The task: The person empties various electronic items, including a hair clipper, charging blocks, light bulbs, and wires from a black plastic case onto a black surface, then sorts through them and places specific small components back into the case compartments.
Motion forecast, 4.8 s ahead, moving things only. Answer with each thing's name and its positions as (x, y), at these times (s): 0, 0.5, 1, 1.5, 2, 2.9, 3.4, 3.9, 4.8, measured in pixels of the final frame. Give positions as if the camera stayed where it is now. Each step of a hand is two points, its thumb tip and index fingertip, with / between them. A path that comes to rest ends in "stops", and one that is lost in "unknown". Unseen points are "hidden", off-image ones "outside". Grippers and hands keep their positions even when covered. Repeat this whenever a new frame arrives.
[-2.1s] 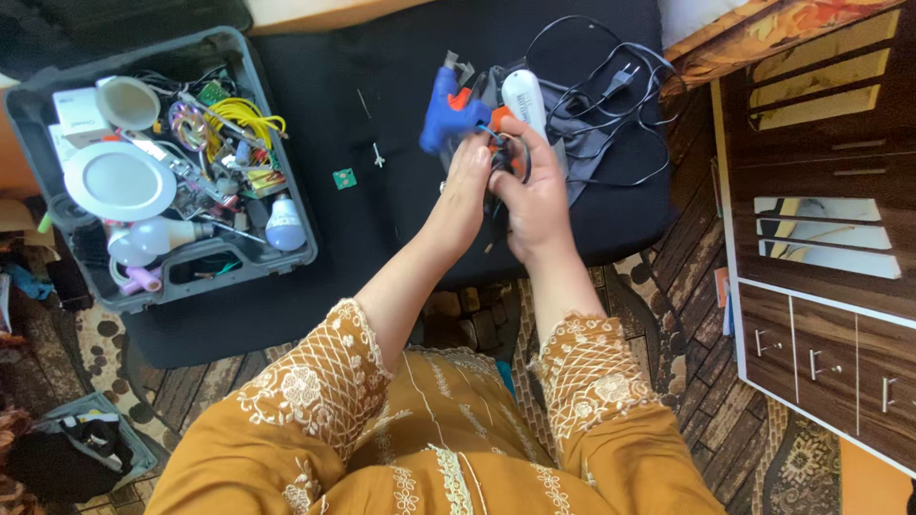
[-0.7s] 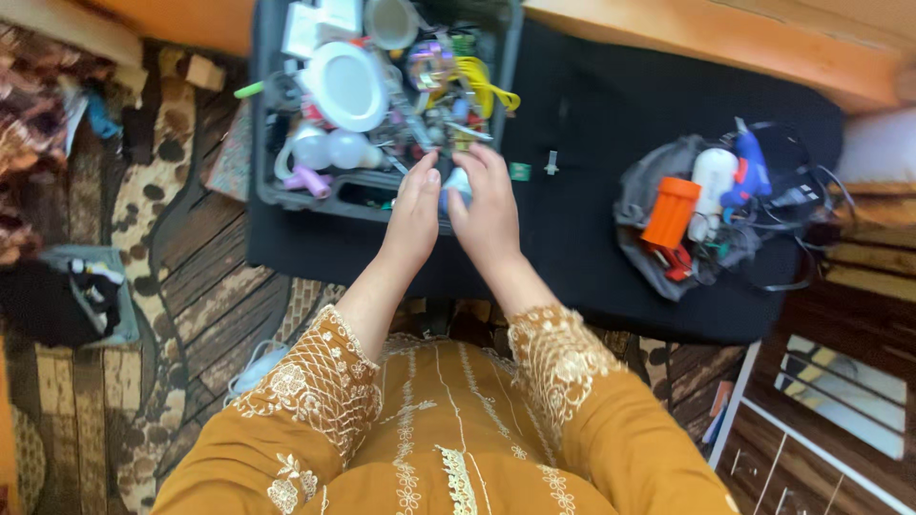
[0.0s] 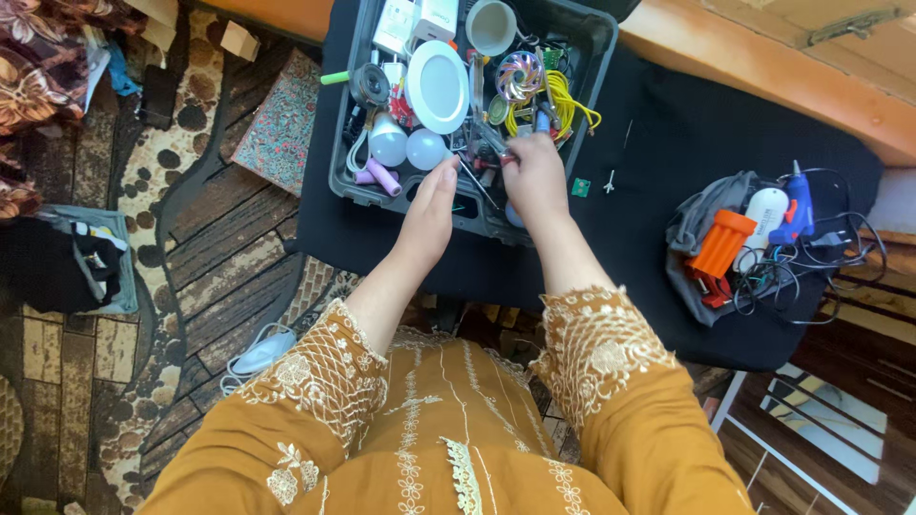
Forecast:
small metal tool with shaft: hidden (530, 212) (595, 257) (597, 224) stops
metal nail clipper: hidden hidden hidden hidden hidden hidden (639, 216) (617, 211) (610, 203)
left hand: (446, 174)/(457, 160) (525, 199)/(531, 180) (611, 261)/(600, 239) (606, 245)/(602, 221) (524, 215)/(528, 197) (463, 214)/(468, 179) (496, 200)/(504, 170) (529, 189)/(531, 182) (621, 223)/(614, 188)
right hand: (506, 155)/(507, 146) (552, 204)/(547, 192) (634, 264)/(619, 248) (665, 261)/(645, 240) (590, 200)/(587, 186) (491, 181)/(493, 173) (619, 230)/(621, 226) (628, 256)/(636, 233) (604, 238)/(625, 203)

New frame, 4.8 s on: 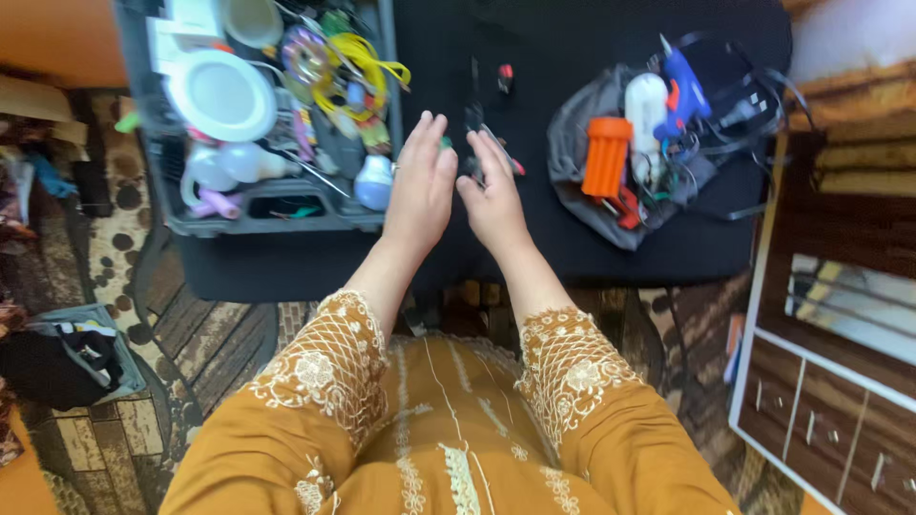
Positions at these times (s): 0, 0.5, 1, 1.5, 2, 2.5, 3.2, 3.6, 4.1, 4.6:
round white LED panel light: (222, 96) (196, 52) (242, 83) (195, 97) (228, 134) (242, 134) (347, 107) (473, 130) (575, 90) (566, 65)
coil of yellow wire with socket: (352, 74) (352, 74) (352, 74) (330, 60) (325, 46) (302, 71) (374, 124) (476, 151) (576, 88) (567, 65)
left hand: (448, 158)/(438, 122) (249, 98)/(219, 32) (248, 121)/(222, 91) (189, 115)/(199, 101) (199, 144)/(215, 128) (221, 142)/(237, 126) (366, 124)/(358, 105) (480, 149)/(474, 134) (549, 136)/(510, 111) (477, 155)/(448, 121)
right hand: (462, 180)/(470, 135) (333, 98)/(315, 36) (337, 108)/(310, 44) (333, 118)/(336, 104) (305, 106)/(301, 9) (276, 108)/(306, 19) (356, 168)/(366, 73) (496, 124)/(552, 94) (596, 74)/(616, 69) (582, 47)/(615, 37)

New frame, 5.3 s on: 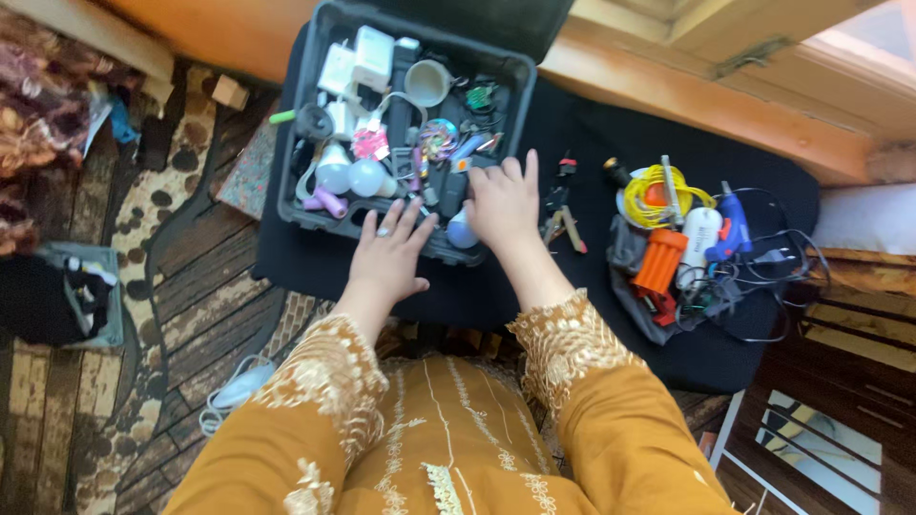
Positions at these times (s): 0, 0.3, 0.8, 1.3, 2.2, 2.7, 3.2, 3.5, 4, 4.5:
small pack of batteries: (539, 215) (557, 224) (583, 237) (589, 204) stops
small bluish LED bulb: (462, 229) (462, 229) (462, 229) (462, 229) (449, 213) (352, 218) (318, 205) (303, 216) (356, 207) (556, 296)
white LED bulb: (372, 179) (372, 179) (372, 179) (372, 179) (372, 179) (388, 168) (354, 185) (327, 193) (376, 192) hidden
white LED bulb: (334, 169) (334, 169) (334, 169) (334, 169) (334, 169) (334, 169) (358, 174) (374, 177) (406, 183) (603, 276)
left hand: (422, 288)/(431, 215) (419, 293)/(436, 216) (433, 294)/(448, 218) (433, 290)/(447, 220) (425, 205)/(434, 205) (336, 196)/(351, 191) (276, 187)/(311, 146) (270, 200)/(291, 168) (337, 194)/(348, 164) (586, 286)/(585, 256)
right hand: (474, 198)/(477, 183) (479, 190)/(474, 181) (596, 244)/(601, 239) (519, 235)/(522, 223) (441, 224)/(452, 195) (374, 179)/(380, 145) (366, 171)/(357, 166) (329, 177)/(339, 148) (419, 196)/(410, 163) (640, 296)/(618, 265)

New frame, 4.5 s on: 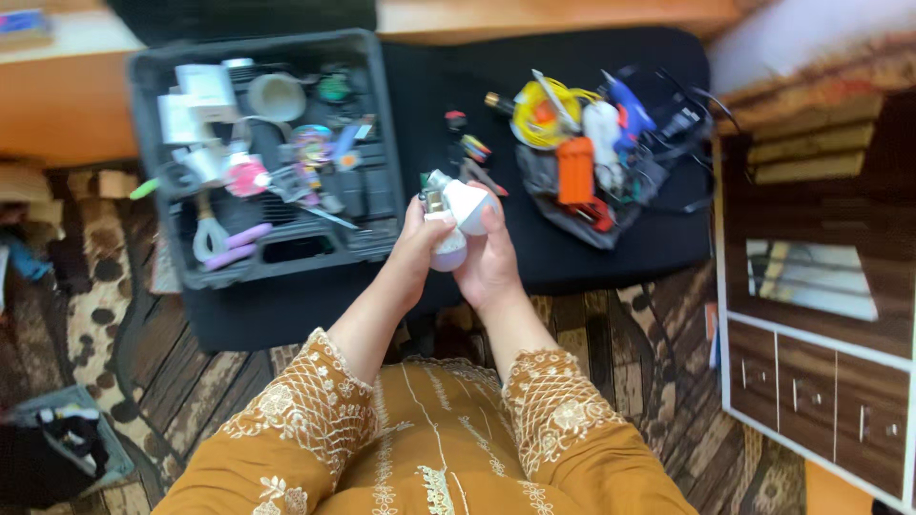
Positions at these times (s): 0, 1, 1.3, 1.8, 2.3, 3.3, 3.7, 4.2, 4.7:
small bluish LED bulb: (445, 240) (451, 190) stops
white LED bulb: (467, 203) (477, 172) (468, 165) stops
pink battery and metal tool bunch: hidden (289, 183) (289, 183) (289, 183) (301, 179) (327, 172) (420, 211) (459, 247) (464, 253)
left hand: (446, 221)/(445, 191) (460, 218)/(442, 171) (450, 228)/(430, 182) (339, 260)/(338, 233) (295, 261)/(256, 220) (281, 213)/(271, 193) (399, 215)/(399, 188) (456, 255)/(450, 239) (440, 255)/(441, 241)
right hand: (493, 208)/(472, 187) (475, 187)/(501, 159) (491, 198)/(506, 174) (372, 200)/(371, 192) (268, 208)/(259, 153) (296, 190)/(287, 162) (429, 199)/(403, 180) (457, 259)/(461, 233) (473, 276)/(473, 249)

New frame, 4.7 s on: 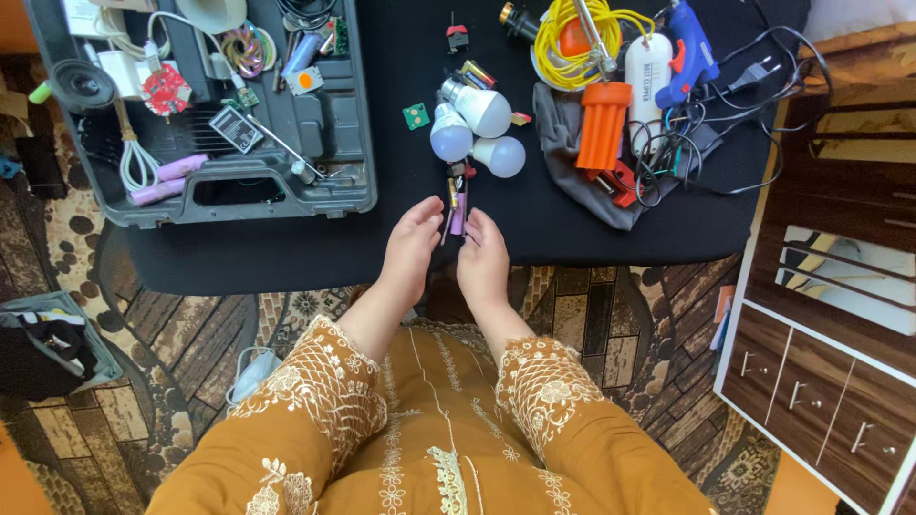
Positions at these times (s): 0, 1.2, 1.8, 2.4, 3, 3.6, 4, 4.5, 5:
black hair clipper: hidden hidden (157, 4) (196, 35) (626, 78) (668, 59) (653, 56) stops
red circuit board: (166, 90) (166, 90) (160, 88) (228, 138) (583, 163) (637, 134) (609, 140) stops
small white charger block: hidden hidden hidden (165, 96) (526, 110) (616, 83) (603, 88) (586, 100) (586, 100)
black round part with green stick: (82, 84) (82, 84) (57, 102) hidden hidden hidden (550, 115) stops
thin metal rod: (279, 143) hidden hidden hidden hidden hidden (670, 160) (562, 204) (534, 178)
left hand: (435, 217)/(438, 200) (159, 144)/(85, 105) (82, 106)/(53, 61) (155, 111)/(110, 64) (543, 127)/(534, 73) (621, 101)/(626, 45) (590, 67)/(602, 56) (511, 107)/(539, 98) (385, 148)/(397, 122)
right hand: (472, 244)/(475, 212) (224, 123)/(229, 122) (114, 101)/(183, 55) (174, 124)/(196, 123) (591, 152)/(600, 144) (654, 135)/(684, 112) (705, 149)/(723, 115) (617, 185)/(609, 173) (584, 188)/(560, 176)

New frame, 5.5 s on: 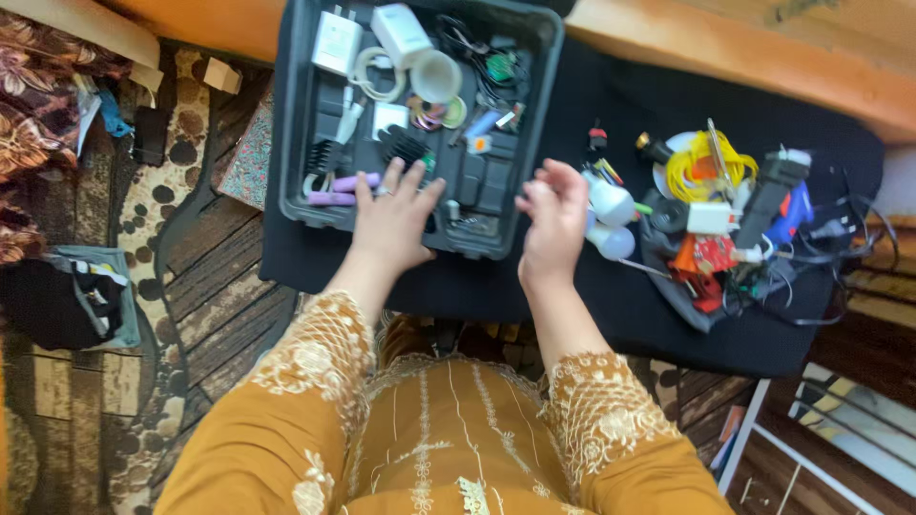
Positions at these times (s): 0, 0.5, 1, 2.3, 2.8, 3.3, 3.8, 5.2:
large white charger block: (401, 33) (401, 33) hidden (567, 177) (597, 184) (766, 210) (772, 183) (772, 183)
white charger block: (336, 43) (336, 43) (355, 49) (522, 200) (550, 207) (703, 224) (835, 239) (835, 198)
coiled white cable: (379, 74) (379, 74) (379, 74) (379, 74) (385, 71) (510, 109) (661, 190) (774, 218)
white charger with cable: (389, 120) (389, 120) (389, 120) (386, 111) (371, 80) (481, 115) (638, 226) (666, 226)
left hand: (430, 258)/(441, 179) (427, 235)/(435, 177) (409, 238)/(437, 187) (411, 118)/(369, 91) (400, 104)/(380, 73) (541, 112)/(509, 81) (686, 193)/(668, 186) (679, 210)/(679, 211)
right hand: (538, 184)/(551, 163) (336, 97)/(354, 3) (358, 81)/(360, 24) (543, 202)/(564, 169) (578, 212)/(593, 175) (725, 232)/(807, 209) (819, 246)/(856, 220) (807, 234)/(809, 226)

